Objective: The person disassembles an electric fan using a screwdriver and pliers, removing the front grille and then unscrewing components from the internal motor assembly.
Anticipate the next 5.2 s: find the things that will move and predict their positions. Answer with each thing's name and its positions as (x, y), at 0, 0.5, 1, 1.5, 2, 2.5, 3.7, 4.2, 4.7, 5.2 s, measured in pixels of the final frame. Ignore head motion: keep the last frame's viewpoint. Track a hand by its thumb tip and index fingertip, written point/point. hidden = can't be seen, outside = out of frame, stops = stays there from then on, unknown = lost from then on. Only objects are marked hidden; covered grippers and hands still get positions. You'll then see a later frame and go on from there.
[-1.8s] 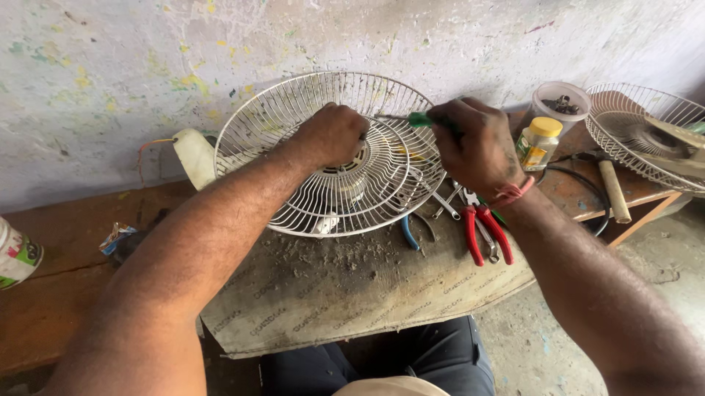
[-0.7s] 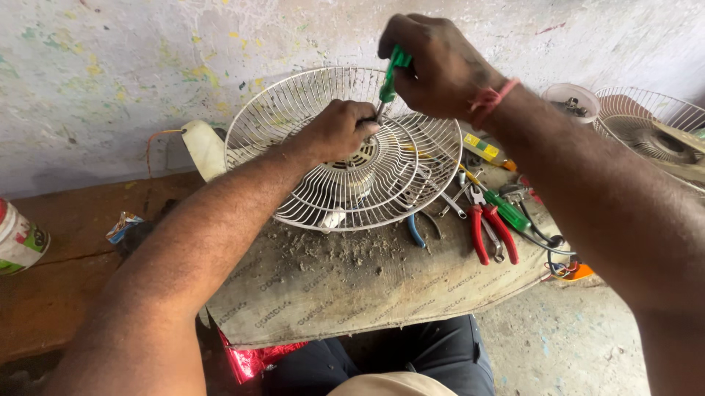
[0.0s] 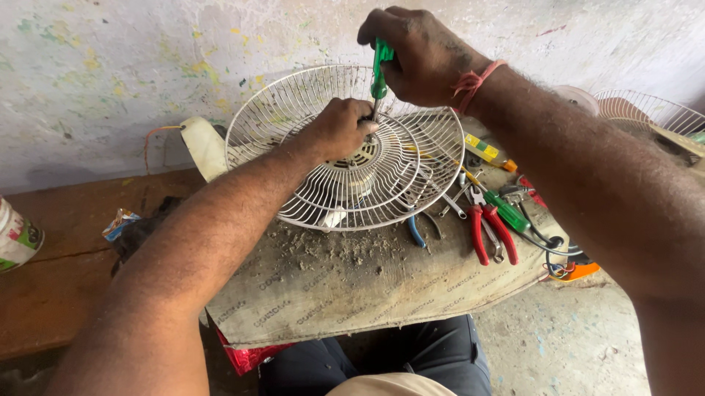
green-handled screwdriver: (379, 80) (380, 80) (378, 78) (389, 86) (530, 102) hidden hidden (432, 202) stops
blue-handled long-nose pliers: (421, 224) (421, 224) (421, 224) (421, 224) (421, 224) (421, 224) (417, 218) (492, 207) (417, 130) (400, 143)
left hand: (378, 127)/(373, 127) (381, 128)/(375, 127) (383, 127)/(376, 125) (385, 129)/(377, 128) (371, 140)/(371, 137) (366, 137)/(371, 135) (366, 122)/(356, 125) (369, 163)/(354, 143) (370, 161)/(347, 137) (369, 163)/(347, 141)
right hand: (386, 53)/(366, 38) (387, 58)/(364, 28) (383, 62)/(363, 28) (385, 67)/(380, 40) (543, 112)/(549, 113) (431, 200)/(429, 185) (411, 227)/(421, 212) (498, 227)/(484, 216) (462, 152)/(453, 146) (438, 165)/(448, 167)

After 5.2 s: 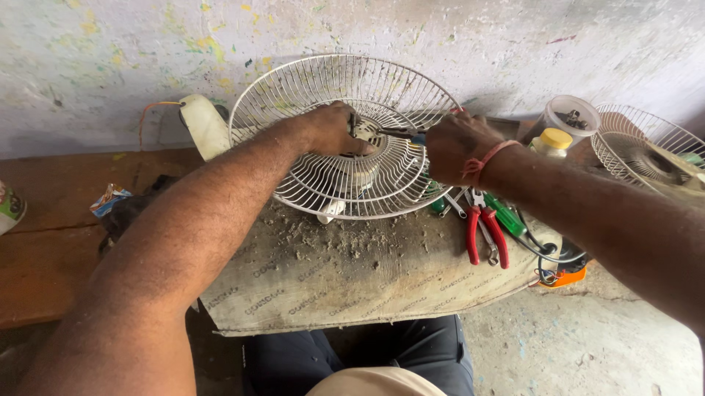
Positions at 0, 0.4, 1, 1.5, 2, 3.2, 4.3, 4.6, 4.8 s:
blue-handled long-nose pliers: (410, 135) (400, 140) (407, 122) (406, 138) (411, 129) (407, 141) (409, 139) (403, 113) (399, 109)
right hand: (443, 161)/(452, 164) (427, 174)/(439, 168) (448, 124)/(432, 118) (448, 152)/(432, 151) (452, 140)/(444, 134) (447, 163)/(454, 167) (452, 158)/(454, 158) (426, 98)/(425, 94) (417, 87)/(421, 86)

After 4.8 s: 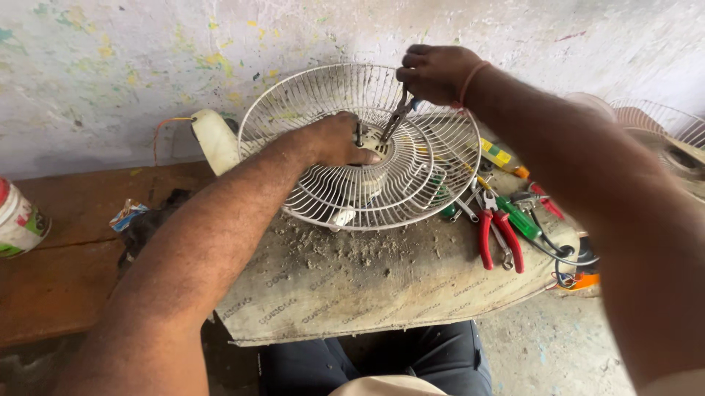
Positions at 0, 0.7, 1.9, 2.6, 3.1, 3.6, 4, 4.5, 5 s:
blue-handled long-nose pliers: (401, 111) (410, 142) (407, 124) (521, 51) (488, 189) (469, 192) stops
left hand: (377, 163)/(355, 136) (378, 165)/(358, 140) (376, 161)/(357, 146) (381, 113)/(364, 92) (375, 133)/(381, 126) (370, 138)/(368, 141) (379, 138)/(386, 130) (372, 138)/(370, 139) (379, 140)/(390, 130)
right hand: (419, 88)/(423, 86) (455, 153)/(453, 154) (443, 124)/(443, 121) (484, 78)/(487, 74) (458, 180)/(455, 178) (440, 191)/(436, 187) (443, 192)/(440, 178) (440, 193)/(433, 190) (440, 193)/(431, 194)

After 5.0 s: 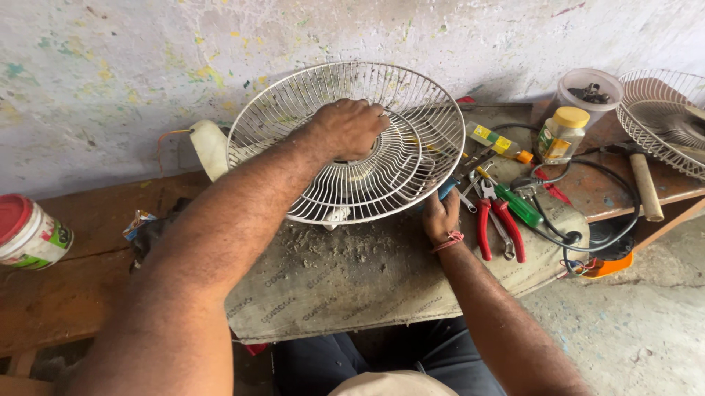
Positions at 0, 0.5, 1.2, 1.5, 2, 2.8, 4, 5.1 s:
blue-handled long-nose pliers: (456, 178) (455, 177) (453, 175) (451, 166) (416, 198) hidden (413, 197) (413, 197)
left hand: (363, 133)/(374, 122) (361, 130)/(374, 119) (364, 130)/(358, 132) (357, 130)/(364, 125) (374, 132)/(355, 127) (357, 129)/(361, 126) (288, 218)/(248, 190) (291, 217)/(250, 188)
right hand: (431, 181)/(424, 183) (429, 183)/(422, 182) (432, 180)/(422, 181) (432, 178)/(424, 180) (408, 199)/(431, 178) (416, 200)/(428, 182) (368, 124)/(364, 117) (352, 117)/(375, 117)

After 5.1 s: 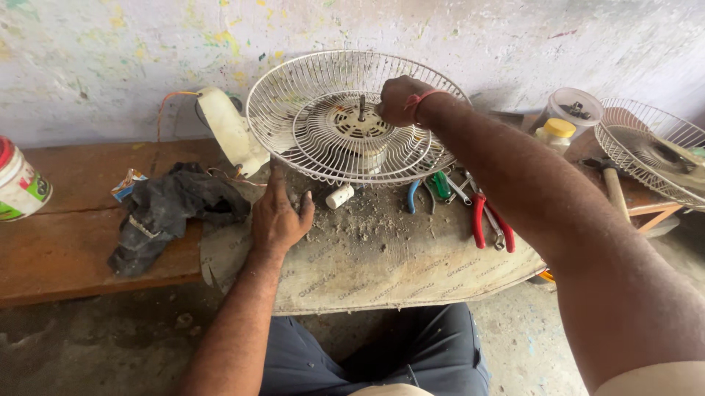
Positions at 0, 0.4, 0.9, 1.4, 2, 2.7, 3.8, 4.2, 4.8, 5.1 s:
right hand: (377, 108)/(395, 112) (387, 114)/(389, 110) (389, 115)/(385, 112) (384, 114)/(393, 112) (375, 110)/(394, 114) (374, 110)/(394, 113) (413, 40)/(417, 42) (473, 163)/(467, 156) (447, 177)/(439, 168) (438, 186)/(433, 184)

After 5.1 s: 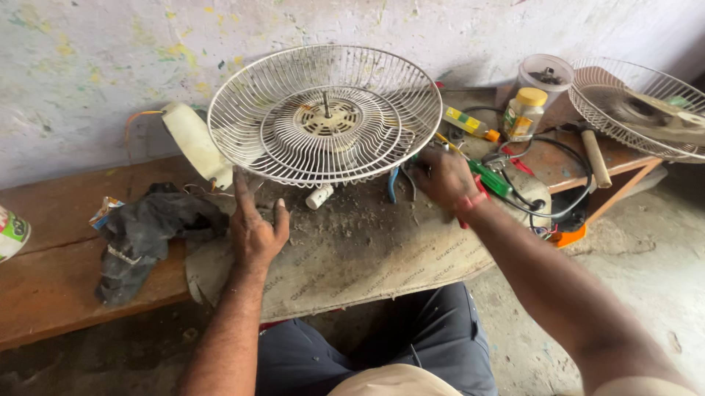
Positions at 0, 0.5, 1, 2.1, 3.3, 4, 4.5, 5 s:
white wire rear fan grille: (325, 114) (325, 114) (338, 112) (335, 109) (341, 128) (357, 138) (369, 150) (383, 154)
cream fan stand with motor: (199, 148) (199, 148) (199, 148) (199, 148) (190, 148) (193, 140) (188, 141) (175, 161)
left hand: (277, 203)/(230, 170) (254, 150)/(252, 144) (261, 140)/(281, 138) (230, 135)/(255, 128) (295, 168)/(276, 139) (289, 141)/(281, 114) (283, 139)/(277, 120) (290, 170)/(295, 120)
right hand: (414, 174)/(409, 173) (416, 386)/(397, 338) (461, 80)/(464, 75) (432, 98)/(417, 102) (447, 128)/(422, 126) (457, 158)/(434, 149) (477, 165)/(453, 149) (493, 162)/(466, 138)

